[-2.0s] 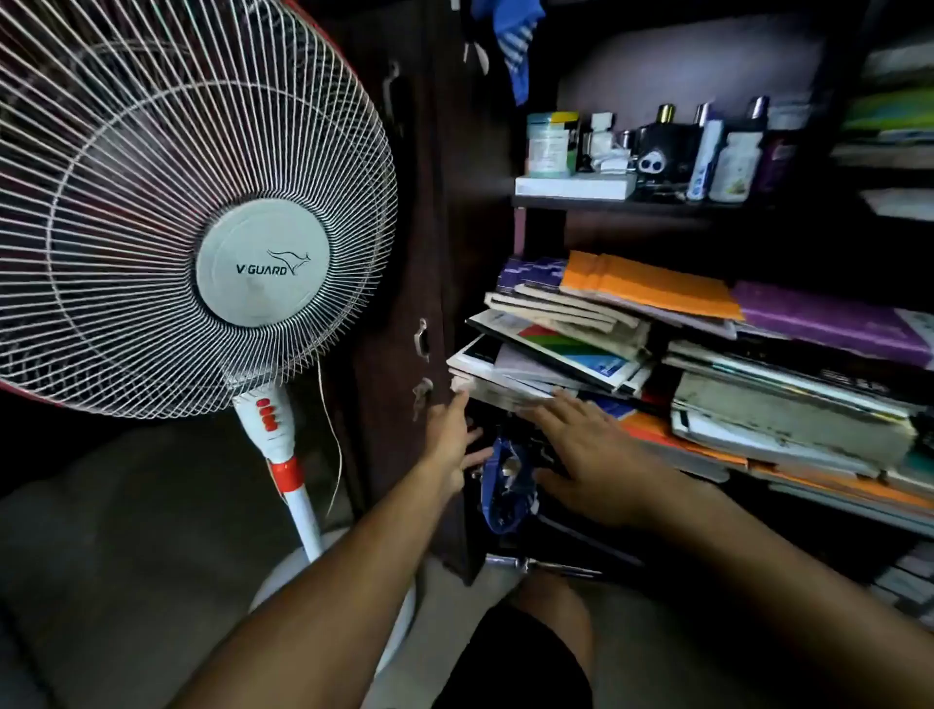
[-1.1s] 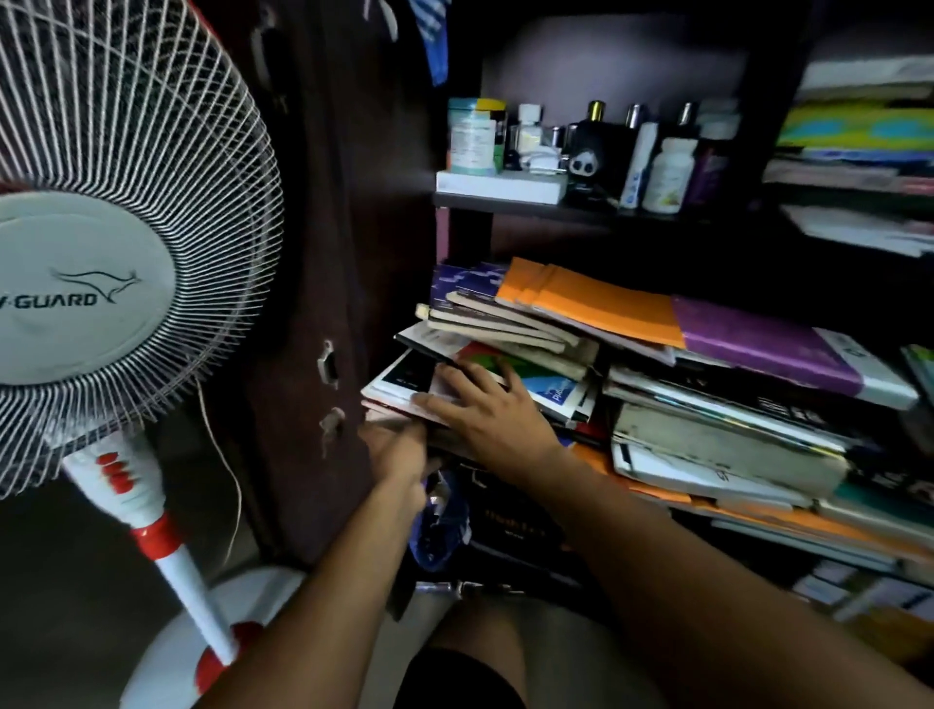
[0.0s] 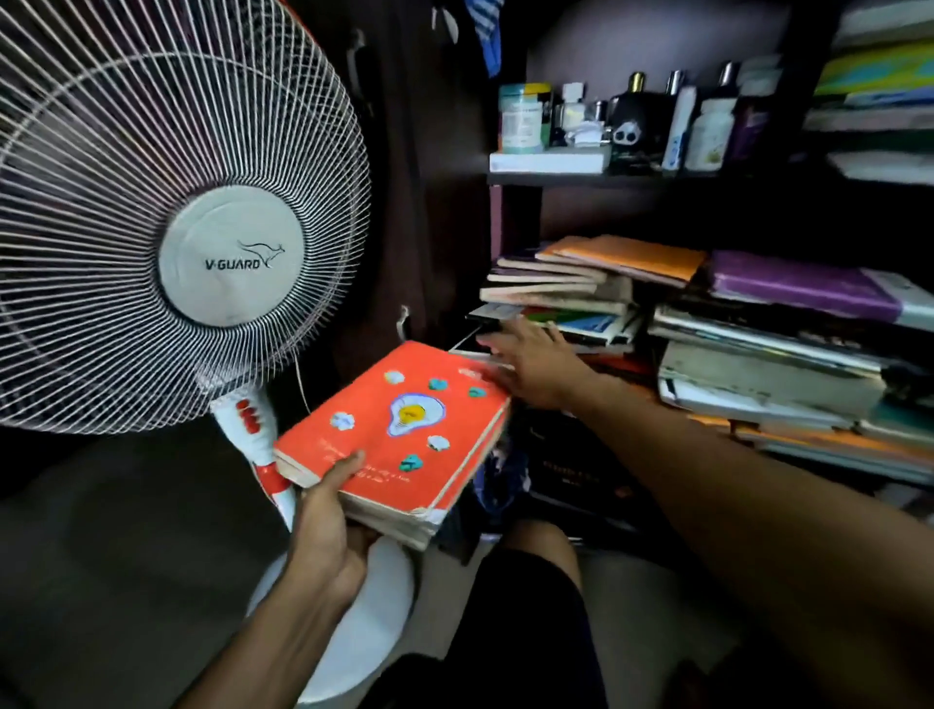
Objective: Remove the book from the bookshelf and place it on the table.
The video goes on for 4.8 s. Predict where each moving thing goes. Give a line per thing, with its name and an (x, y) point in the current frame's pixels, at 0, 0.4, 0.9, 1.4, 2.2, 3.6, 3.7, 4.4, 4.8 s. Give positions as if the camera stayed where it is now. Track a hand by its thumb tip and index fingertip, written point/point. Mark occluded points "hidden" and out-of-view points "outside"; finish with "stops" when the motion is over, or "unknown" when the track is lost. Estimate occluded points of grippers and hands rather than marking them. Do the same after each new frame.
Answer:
orange-red lightbulb notebook: (401, 428) (661, 461) hidden hidden hidden hidden hidden hidden hidden
left hand: (368, 452)/(367, 441) (646, 546)/(609, 482) unknown
right hand: (486, 364)/(482, 336) (729, 455)/(730, 428) unknown

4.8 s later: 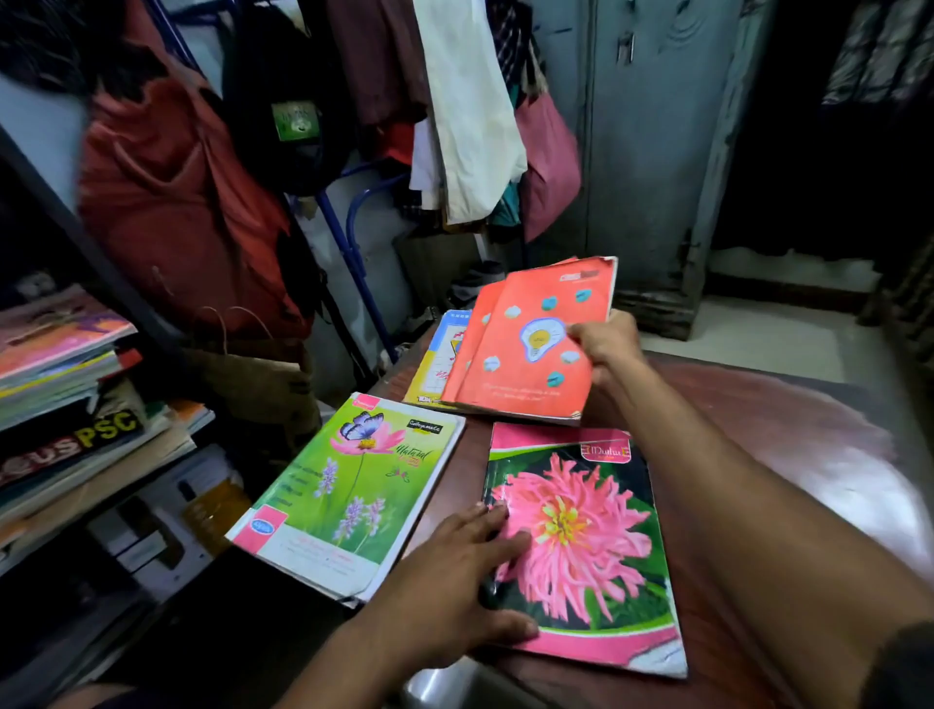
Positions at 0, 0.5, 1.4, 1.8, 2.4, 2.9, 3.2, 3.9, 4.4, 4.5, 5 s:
orange-red lightbulb notebook: (537, 344) (648, 387) (802, 440) (802, 440) (802, 440) (802, 440) (802, 440) hidden hidden hidden hidden
orange-red lightbulb notebook: (477, 339) (578, 373) (606, 376) (604, 383) (604, 383) (604, 383) (601, 390) hidden hidden hidden hidden
green butterfly notebook: (353, 490) (353, 490) (346, 476) (358, 474) (369, 464) (367, 466) (367, 466) (367, 466) hidden hidden hidden
pink flower notebook: (572, 538) (583, 567) (564, 568) (564, 568) (564, 568) (545, 575) (517, 582) hidden hidden hidden hidden
blue and yellow cartoon notebook: (441, 358) (441, 358) (441, 358) (448, 357) (460, 360) (463, 359) (463, 359) hidden hidden hidden hidden
left hand: (538, 622)/(537, 513) (529, 644)/(550, 535) (482, 524)/(463, 464) (427, 524)/(428, 474) (420, 517)/(425, 471) (490, 623)/(500, 537) (430, 573)/(432, 496) outside outside outside outside
right hand: (564, 337)/(566, 319) (679, 382)/(680, 365) (568, 415)/(559, 384) (463, 394)/(456, 377) (474, 412)/(475, 382) (531, 409)/(540, 379) (509, 410)/(522, 370) outside outside outside outside

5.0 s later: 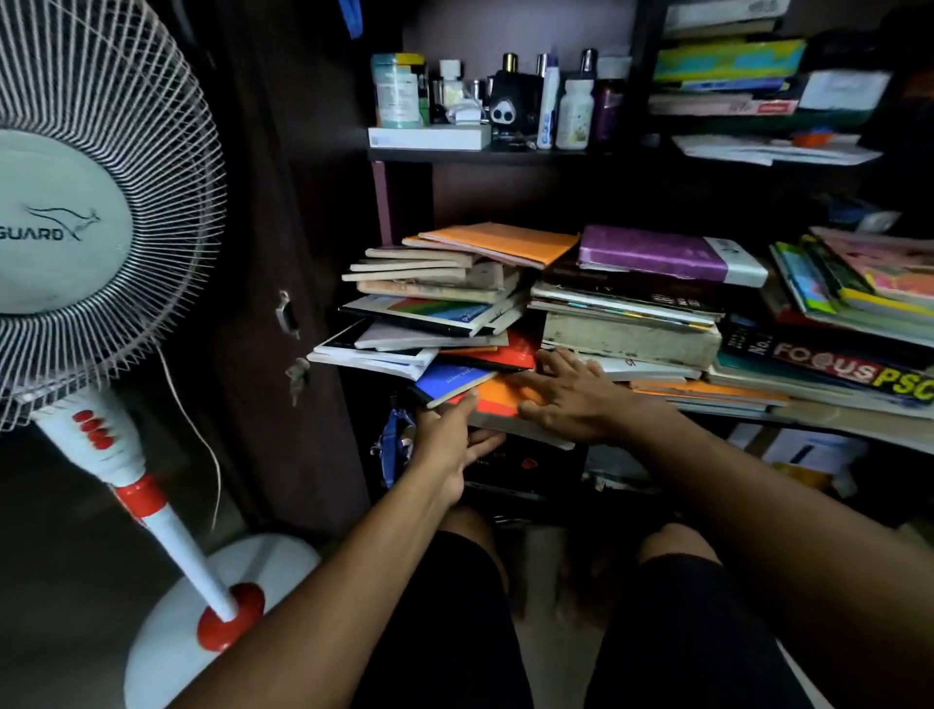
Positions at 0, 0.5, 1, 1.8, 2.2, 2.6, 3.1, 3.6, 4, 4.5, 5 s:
black grammar book with white border: (365, 351) (348, 349) (377, 341) (380, 338) (384, 346) (389, 352) (398, 366) (363, 397) (385, 392) (408, 400) (351, 470)
blue and orange origami notebook: hidden hidden hidden hidden hidden hidden hidden hidden (403, 443) (455, 444) (414, 525)
plain orange notebook: hidden hidden hidden (473, 340) (473, 340) (475, 343) (488, 354) (468, 366) (466, 362) (475, 356) (448, 416)
red Papergrid notebook: (504, 352) (504, 352) (504, 352) (504, 352) (504, 352) (504, 352) (504, 352) (504, 352) (504, 352) (491, 360) (476, 369)
blue Papergrid notebook: (447, 382) (422, 384) (434, 385) (455, 376) (461, 385) (460, 393) (482, 411) (519, 390) (494, 413) (492, 435) (489, 457)
left hand: (477, 394)/(468, 398) (381, 352)/(411, 371) (380, 345)/(379, 353) (394, 350)/(365, 355) (399, 365)/(339, 377) (364, 364)/(353, 366) (394, 395)/(357, 387) (320, 430)/(335, 424) (290, 418)/(357, 407) (393, 417)/(397, 419) (319, 500)/(323, 471)
right hand: (513, 404)/(506, 371) (418, 401)/(402, 356) (412, 370)/(436, 327) (464, 405)/(479, 386) (487, 405)/(496, 404) (481, 425)/(475, 407) (504, 422)/(490, 391) (445, 455)/(431, 398) (470, 436)/(476, 376) (501, 363)/(509, 370) (488, 400)/(499, 390)

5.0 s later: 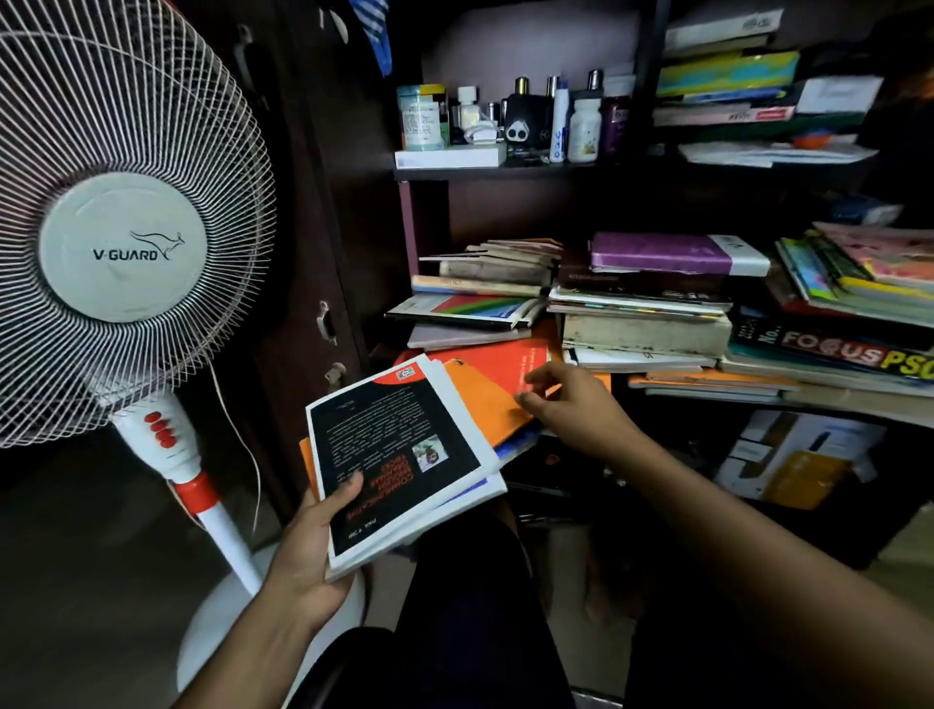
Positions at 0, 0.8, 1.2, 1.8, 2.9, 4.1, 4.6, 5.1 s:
black grammar book with white border: (394, 456) (397, 455) (400, 424) outside outside outside hidden hidden
blue and orange origami notebook: (452, 504) (455, 488) (468, 541) outside hidden hidden hidden hidden
plain orange notebook: (482, 402) (477, 403) (533, 410) outside outside outside outside hidden
red Papergrid notebook: (504, 363) (503, 380) (572, 409) outside hidden outside hidden hidden
blue Papergrid notebook: (518, 441) (411, 540) hidden hidden hidden outside outside hidden
left hand: (369, 480)/(368, 458) (377, 481)/(383, 467) (366, 467)/(357, 414) (857, 503)/(879, 388) outside outside outside unknown
right hand: (515, 390)/(524, 382) (550, 382)/(545, 396) (535, 373)/(533, 384) outside unknown

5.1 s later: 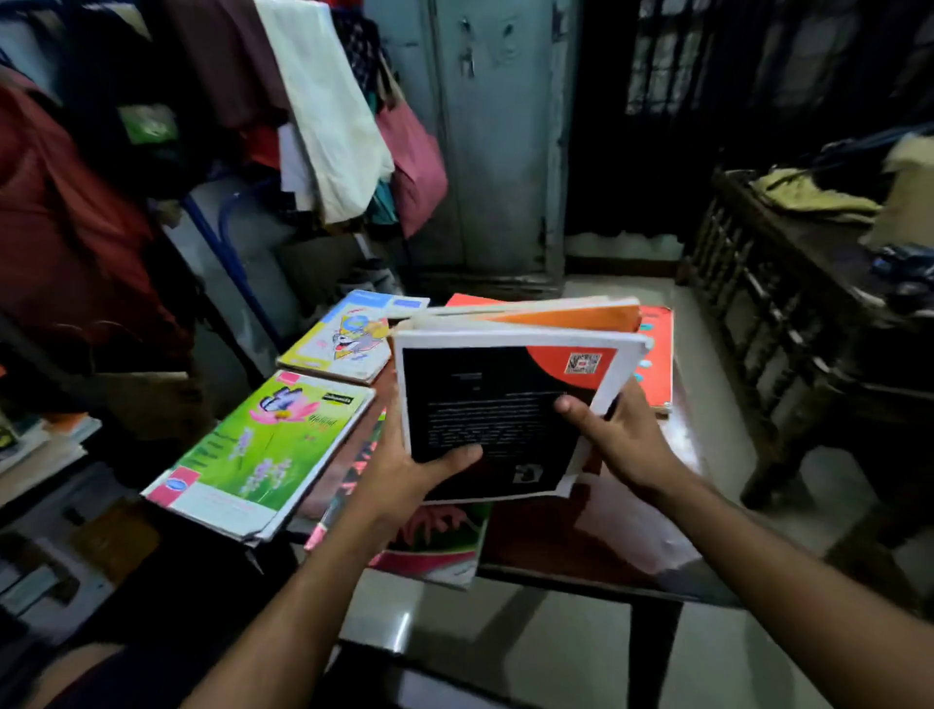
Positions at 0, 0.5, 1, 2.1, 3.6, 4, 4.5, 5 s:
black grammar book with white border: (508, 417) (505, 385) (628, 492) (603, 497) stops
blue and orange origami notebook: hidden (437, 517) (380, 452) (414, 478) (458, 427) (472, 439) (453, 447) (586, 467)
plain orange notebook: (569, 317) (387, 326) (476, 499) (511, 514) (387, 319) (408, 338) (395, 348) (486, 432)
red Papergrid notebook: hidden hidden hidden hidden hidden hidden (342, 499) (407, 468)
blue Papergrid notebook: hidden hidden hidden hidden (327, 402) (257, 402) (262, 451) (262, 451)
left hand: (484, 450)/(435, 394) (416, 380)/(447, 375) (333, 392)/(343, 408) (368, 443)/(377, 459) (334, 357)/(356, 341) (196, 369)/(200, 339) (346, 412)/(368, 432) (341, 450)/(340, 477)
right hand: (557, 395)/(560, 360) (562, 345)/(544, 342) (666, 449)/(674, 430) (609, 390)/(600, 373) (494, 358)/(482, 361) (511, 369)/(505, 364) (502, 378)/(498, 371) (608, 388)/(615, 384)

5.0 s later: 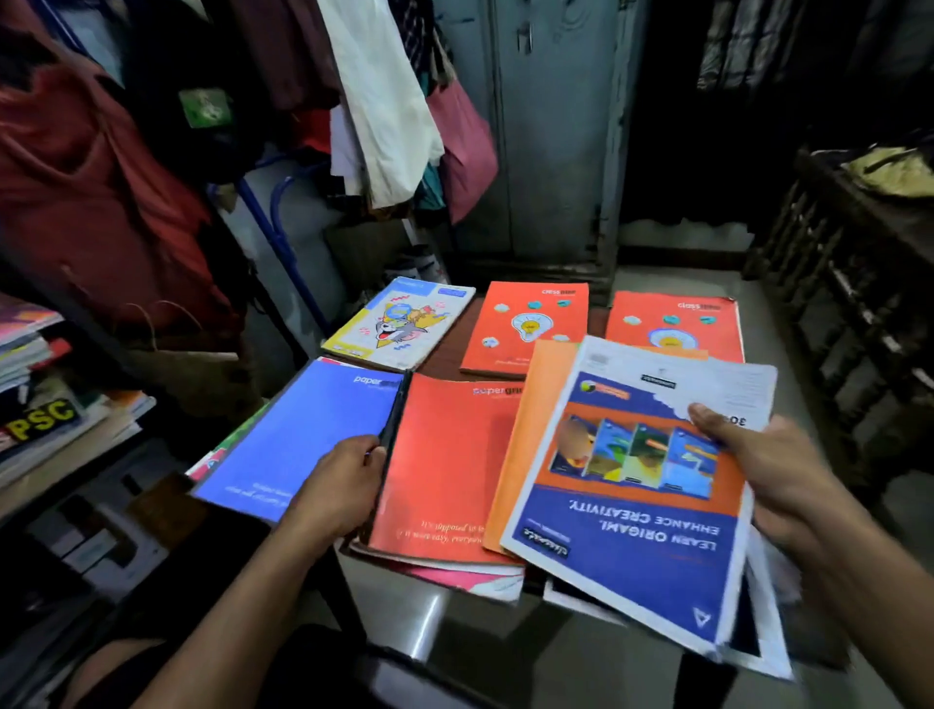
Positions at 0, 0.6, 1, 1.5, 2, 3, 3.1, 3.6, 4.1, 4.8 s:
blue and orange origami notebook: (642, 482) (717, 492) (659, 355) (669, 353) stops
plain orange notebook: (528, 431) (589, 483) (652, 511) stops
red Papergrid notebook: (445, 468) (475, 479) (473, 487) (473, 487) (473, 487) (473, 487) (473, 487) (443, 487) (440, 482) (450, 478)
blue Papergrid notebook: (299, 436) (299, 436) (299, 436) (299, 436) (324, 439) (319, 431) (306, 432) stops
left hand: (379, 446)/(377, 474) (428, 482)/(425, 441) (427, 479)/(429, 441) (443, 486)/(441, 469) (304, 475)/(271, 463) (293, 445)/(257, 419) (319, 457)/(307, 431) (369, 527)/(344, 482) (373, 526)/(346, 481) (377, 521)/(347, 472)
right hand: (679, 401)/(683, 393) (755, 407)/(752, 402) (680, 295)/(709, 295) (555, 380)/(561, 345) (468, 358)/(469, 333) (410, 352)/(411, 332) (430, 332)/(435, 324) (478, 407)/(484, 399) (484, 371)/(484, 348) (515, 355)/(534, 311)

